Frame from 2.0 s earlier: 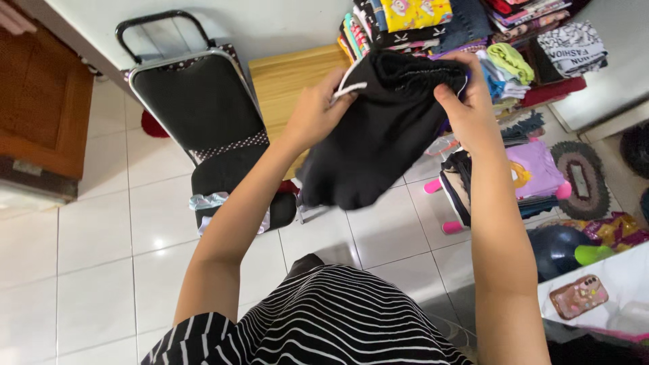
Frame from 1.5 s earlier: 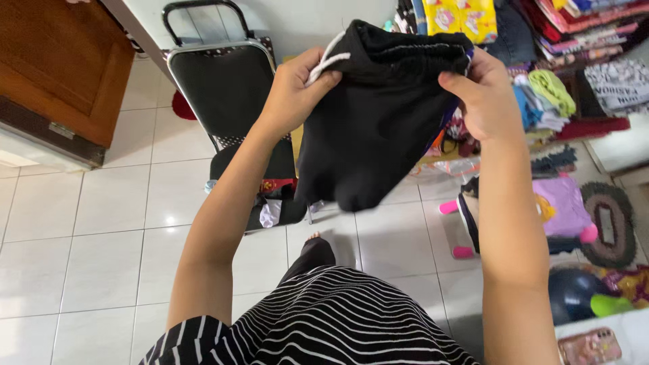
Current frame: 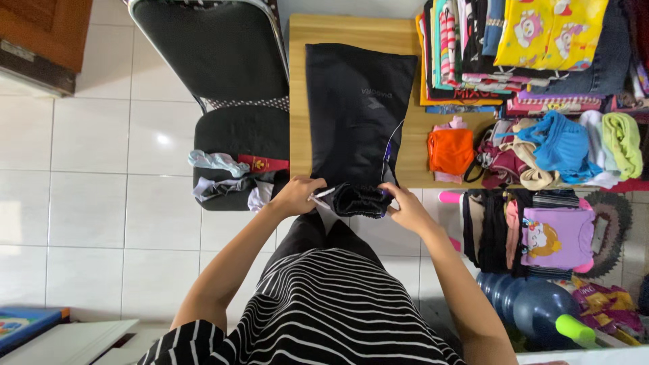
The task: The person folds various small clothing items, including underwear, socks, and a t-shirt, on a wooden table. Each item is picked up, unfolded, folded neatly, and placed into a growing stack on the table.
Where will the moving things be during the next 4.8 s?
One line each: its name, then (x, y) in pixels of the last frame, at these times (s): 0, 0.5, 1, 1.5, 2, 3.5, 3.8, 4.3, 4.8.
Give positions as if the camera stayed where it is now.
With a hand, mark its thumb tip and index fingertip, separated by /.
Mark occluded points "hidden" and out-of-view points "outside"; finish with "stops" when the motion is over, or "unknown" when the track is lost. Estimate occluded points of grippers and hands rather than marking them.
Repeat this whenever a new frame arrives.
black shorts with white drawstring: (357, 127) (356, 112) (358, 112) (361, 126) (366, 131) (349, 152) (371, 156) (439, 156) (551, 179)
left hand: (315, 200)/(323, 185) (328, 137)/(320, 134) (328, 179)/(335, 148) (321, 174)/(328, 162) (339, 105)/(331, 93) (335, 155)/(345, 164) (343, 160)/(360, 167) (403, 171)/(414, 175) (512, 122)/(526, 125)
right hand: (385, 209)/(380, 188) (386, 136)/(392, 125) (373, 180)/(371, 152) (385, 185)/(380, 168) (403, 116)/(409, 107) (368, 160)/(365, 165) (408, 173)/(384, 168) (464, 201)/(448, 185) (586, 225)/(576, 190)

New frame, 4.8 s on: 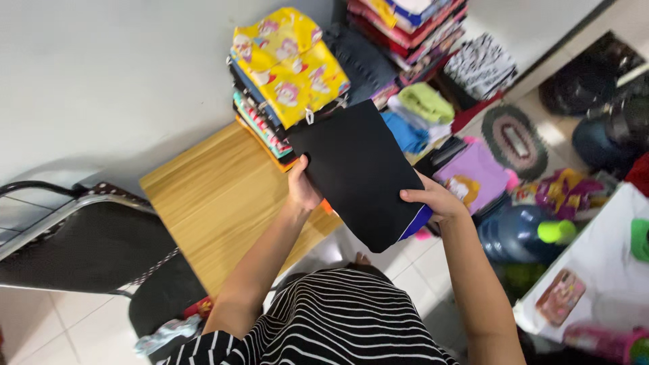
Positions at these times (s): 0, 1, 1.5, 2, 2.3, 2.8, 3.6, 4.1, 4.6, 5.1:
black shorts with white drawstring: (363, 174) (366, 32) (354, 52) (361, 44) (355, 55) (353, 55) (370, 40) (370, 40) (370, 40) hidden
left hand: (303, 157)/(325, 145) outside (319, 25)/(296, 12) (359, 45)/(353, 13) (354, 45)/(350, 15) (349, 34)/(336, 17) (329, 60)/(316, 33) (352, 141)/(334, 116) (333, 262)/(308, 255) outside
right hand: (401, 195)/(390, 167) (396, 49)/(401, 28) (379, 59)/(387, 36) (363, 68)/(365, 38) (363, 73)/(361, 44) (362, 73)/(361, 44) (374, 71)/(375, 41) (381, 122)/(372, 87) (342, 240)/(319, 220) outside

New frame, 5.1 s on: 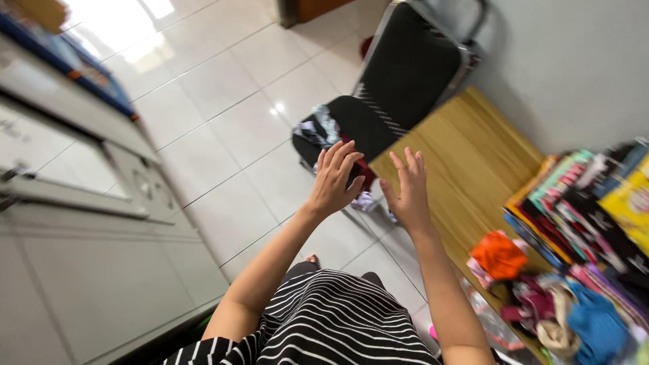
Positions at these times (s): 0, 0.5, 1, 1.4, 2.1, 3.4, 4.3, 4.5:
light blue underwear with pink trim: (327, 124) (327, 124) (327, 124) (327, 124) (327, 124) (329, 129) (386, 144) (395, 146)
left hand: (361, 179)/(360, 156) (275, 150)/(268, 129) (267, 144)/(259, 127) (272, 131)/(267, 119) (295, 121)/(296, 110) (327, 101)/(334, 97) (385, 96)/(382, 101) (400, 104)/(398, 112)
right hand: (380, 181)/(392, 155) (306, 142)/(311, 121) (303, 134)/(305, 122) (308, 130)/(312, 118) (326, 139)/(332, 134) (337, 112)/(339, 109) (409, 143)/(410, 142) (412, 145)/(420, 144)

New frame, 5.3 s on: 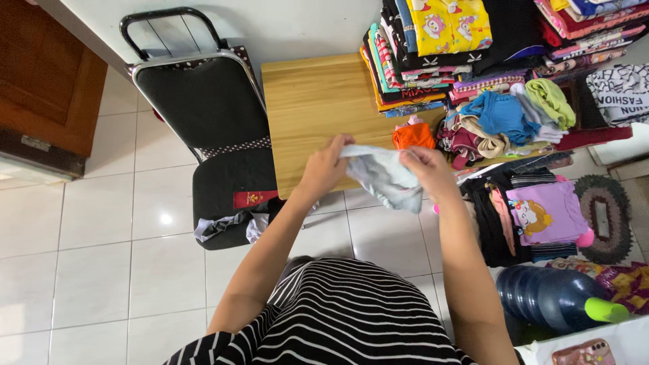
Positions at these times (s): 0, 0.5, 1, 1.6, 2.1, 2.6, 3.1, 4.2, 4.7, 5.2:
light blue underwear with pink trim: (385, 175) (379, 169) (383, 164) (370, 173) (367, 184) (353, 174) (376, 183) (384, 146) (389, 166) (380, 145)
left hand: (344, 157)/(350, 141) (383, 154)/(387, 145) (379, 158)/(376, 145) (375, 149)/(369, 149) (372, 143)/(366, 157) (367, 165)/(355, 156) (372, 159)/(372, 146) (325, 150)/(340, 141) (343, 184)/(332, 167) (344, 136)/(340, 131)
right hand: (402, 155)/(403, 165) (416, 159)/(423, 147) (403, 151)/(399, 145) (388, 164)/(397, 155) (385, 157)/(389, 153) (384, 155)/(383, 155) (378, 148)/(380, 153) (450, 122)/(430, 116) (441, 150)/(435, 152) (441, 139)/(446, 139)

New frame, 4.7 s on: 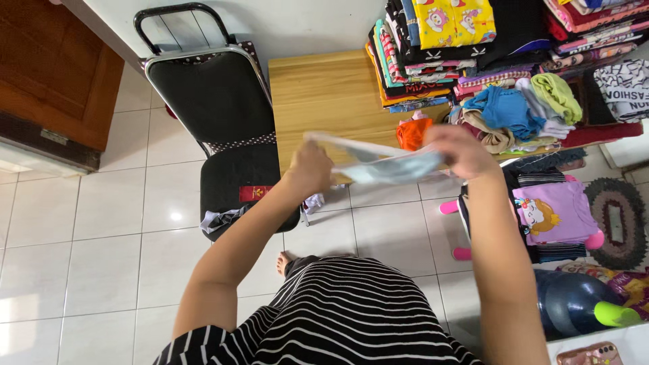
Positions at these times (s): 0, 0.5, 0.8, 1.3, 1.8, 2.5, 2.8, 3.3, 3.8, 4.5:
light blue underwear with pink trim: (383, 164) (373, 143) (370, 146) (362, 157) (346, 164) (337, 141) (333, 156) (329, 168) (333, 173) (351, 173)
left hand: (331, 180)/(321, 164) (328, 131)/(324, 126) (324, 128)/(322, 122) (315, 131)/(316, 123) (308, 148)/(305, 139) (302, 147)/(306, 139) (298, 162)/(297, 153) (303, 158)/(301, 149) (306, 161)/(303, 157) (338, 159)/(334, 160)
right hand: (424, 146)/(420, 149) (425, 136)/(430, 135) (435, 127)/(434, 124) (431, 135)/(428, 129) (392, 152)/(398, 147) (367, 153)/(366, 148) (358, 166)/(359, 157) (332, 135)/(335, 128) (331, 168)/(330, 155) (347, 170)/(356, 156)

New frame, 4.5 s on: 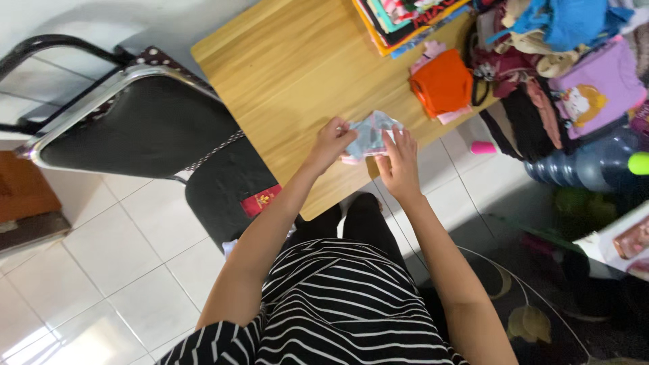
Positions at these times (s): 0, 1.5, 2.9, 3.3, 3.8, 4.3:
light blue underwear with pink trim: (371, 135) (406, 136) (461, 70) stops
left hand: (354, 134)/(346, 133) (397, 124)/(395, 117) (446, 119)/(446, 86) (378, 176)/(365, 155) (302, 280)/(280, 274) (279, 306)/(259, 308)
right hand: (377, 155)/(384, 132) (442, 147)/(440, 131) (466, 123)/(468, 101) (399, 174)/(386, 157) (315, 263)/(300, 257) (289, 255)/(278, 252)

